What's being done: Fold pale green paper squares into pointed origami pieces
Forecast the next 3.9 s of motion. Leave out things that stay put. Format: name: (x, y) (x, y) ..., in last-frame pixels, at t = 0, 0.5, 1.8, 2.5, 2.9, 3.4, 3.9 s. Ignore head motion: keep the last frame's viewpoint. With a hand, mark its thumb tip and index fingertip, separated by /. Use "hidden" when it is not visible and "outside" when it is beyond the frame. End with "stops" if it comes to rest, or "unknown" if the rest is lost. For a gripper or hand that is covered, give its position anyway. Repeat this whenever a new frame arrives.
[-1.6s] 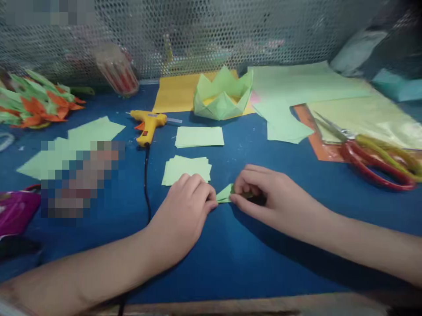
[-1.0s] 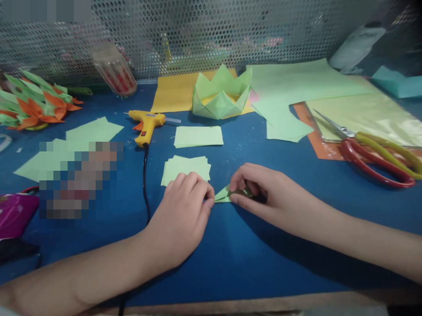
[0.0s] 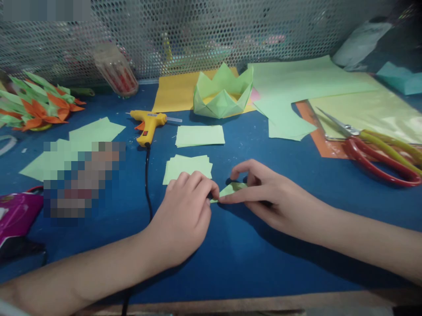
pale green pointed origami piece: (229, 191) (230, 191) (241, 196) (237, 205) (236, 207) (249, 204) (245, 207)
left hand: (203, 198)/(216, 203) (210, 207)/(218, 207) (214, 224)/(233, 206) (222, 233)/(237, 216) (219, 233)/(235, 218) (218, 232)/(236, 217) (219, 232)/(237, 215)
right hand: (244, 194)/(221, 204) (247, 196)/(223, 203) (250, 184)/(229, 177) (241, 197)/(238, 201) (241, 202)/(232, 204) (246, 196)/(231, 190) (241, 198)/(236, 203)

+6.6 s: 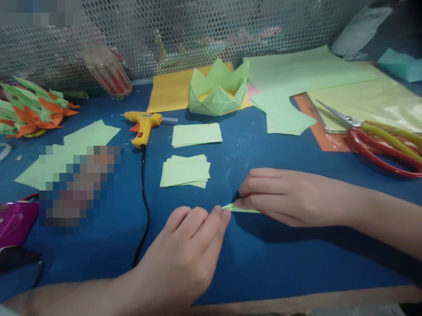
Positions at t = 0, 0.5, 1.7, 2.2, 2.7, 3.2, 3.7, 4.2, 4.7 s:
pale green pointed origami piece: (241, 209) (243, 208) (245, 205) (251, 195) (251, 211) (255, 215) (249, 212) (255, 217) (262, 229)
left hand: (214, 237)/(229, 216) (209, 236)/(231, 210) (222, 216)/(230, 201) (214, 207)/(211, 219) (229, 220)/(216, 241) (229, 223)/(208, 247) (222, 211)/(214, 246) (225, 222)/(224, 232) (225, 231)/(221, 246)
right hand: (255, 204)/(241, 211) (260, 204)/(252, 214) (255, 207)/(245, 206) (245, 198)/(236, 196) (246, 213)/(225, 203) (235, 226)/(253, 228) (244, 224)/(262, 222) (253, 224)/(270, 231) (253, 252)/(252, 237)

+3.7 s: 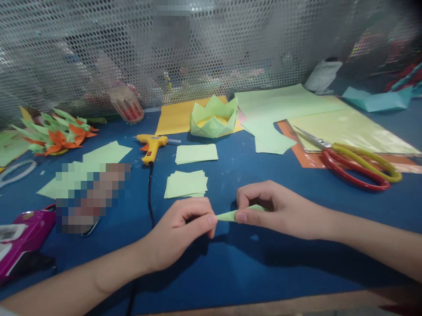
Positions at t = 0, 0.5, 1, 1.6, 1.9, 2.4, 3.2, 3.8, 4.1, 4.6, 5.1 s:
pale green pointed origami piece: (236, 215) (240, 219) (247, 228) (242, 222) (242, 224) (239, 227) (236, 231) (255, 148) (256, 149) (257, 150) (258, 151)
small pale green paper sheet: (196, 153) (196, 153) (196, 153) (196, 153) (196, 153) (196, 153) (196, 153) (196, 153) (191, 152) (190, 154) (204, 180)
left hand: (215, 215)/(209, 243) (217, 223)/(217, 232) (217, 230)/(215, 244) (216, 224)/(208, 242) (214, 225)/(205, 241) (213, 225)/(201, 242) (213, 231)/(200, 246) (218, 216)/(215, 226) (219, 223)/(220, 225) (222, 227)/(221, 225) (230, 278)/(230, 280)
right hand: (232, 224)/(248, 224) (238, 223)/(253, 231) (240, 248)/(240, 237) (236, 230)/(236, 241) (234, 231)/(233, 245) (232, 237)/(231, 252) (234, 241)/(242, 264) (238, 158)/(242, 140) (203, 157)/(210, 159) (207, 157)/(209, 160) unknown

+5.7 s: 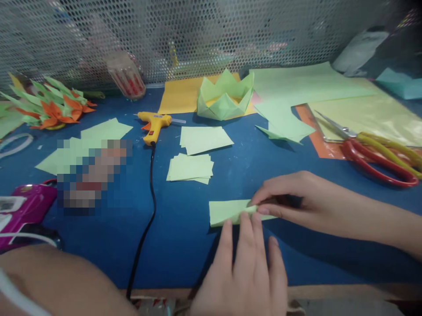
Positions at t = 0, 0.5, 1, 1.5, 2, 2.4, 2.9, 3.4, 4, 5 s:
small pale green paper sheet: (237, 212) (238, 208) (240, 207) (239, 207) (241, 207) (241, 207) (241, 207) (242, 202) (244, 195) (251, 196)
left hand: (272, 267)/(269, 238) (265, 273)/(265, 226) (264, 275)/(266, 228) (262, 282)/(267, 229) (260, 264)/(268, 228) (258, 258)/(267, 228) (238, 258)/(254, 223) (264, 268)/(249, 232) (277, 298)/(267, 236) (259, 263)/(236, 258)
right hand: (258, 208)/(253, 213) (258, 203)/(251, 209) (261, 199)/(251, 207) (261, 201)/(252, 208) (273, 206)/(250, 200) (277, 205)/(261, 214) (273, 206)/(260, 213) (259, 200)/(251, 201) (262, 202)/(251, 203) (268, 183)/(249, 158)

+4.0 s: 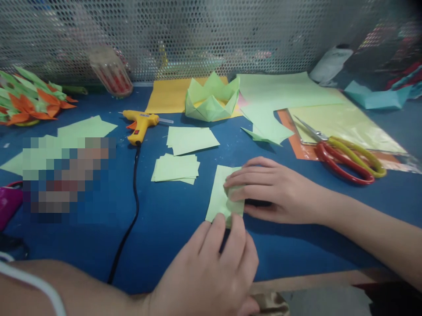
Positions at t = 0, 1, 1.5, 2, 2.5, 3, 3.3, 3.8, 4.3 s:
small pale green paper sheet: (225, 195) (231, 195) (227, 203) (222, 203) (227, 180) (228, 182) (228, 182) (228, 180) (230, 185)
left hand: (255, 293)/(247, 234) (238, 260)/(217, 257) (247, 260)/(243, 255) (221, 215)/(222, 205) (222, 205)/(223, 203) (241, 256)/(244, 254) (234, 252)/(240, 238) (233, 249)/(240, 236) (233, 245)/(242, 232)
right hand: (242, 202)/(233, 202) (249, 183)/(232, 159) (232, 212)/(223, 203) (234, 201)/(231, 204) (236, 202)/(236, 203) (230, 196)/(235, 200) (231, 196)/(239, 202) (232, 194)/(237, 200) (236, 186)/(231, 170)

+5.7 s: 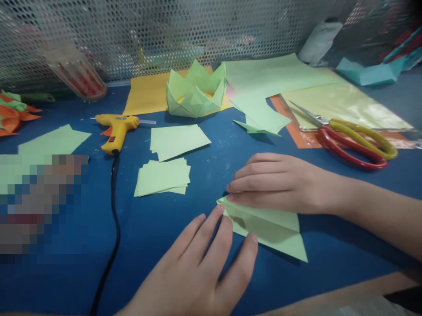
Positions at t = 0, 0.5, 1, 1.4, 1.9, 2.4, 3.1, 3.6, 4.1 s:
small pale green paper sheet: (264, 225) (265, 227) (264, 226) (265, 224) (266, 226) (265, 225) (241, 203) (244, 187) (239, 182)
left hand: (230, 266)/(252, 238) (230, 264)/(250, 238) (227, 264)/(247, 237) (225, 264)/(244, 242) (226, 264)/(249, 243) (228, 269)/(251, 237) (241, 262)/(237, 220) (245, 276)/(242, 228) (233, 249)/(234, 212)
right hand: (249, 199)/(236, 213) (261, 212)/(240, 217) (258, 208)/(239, 210) (260, 208)/(236, 212) (260, 209)/(235, 212) (260, 197)/(243, 200) (257, 220)/(249, 224) (266, 205)/(263, 210) (250, 208)/(243, 212)

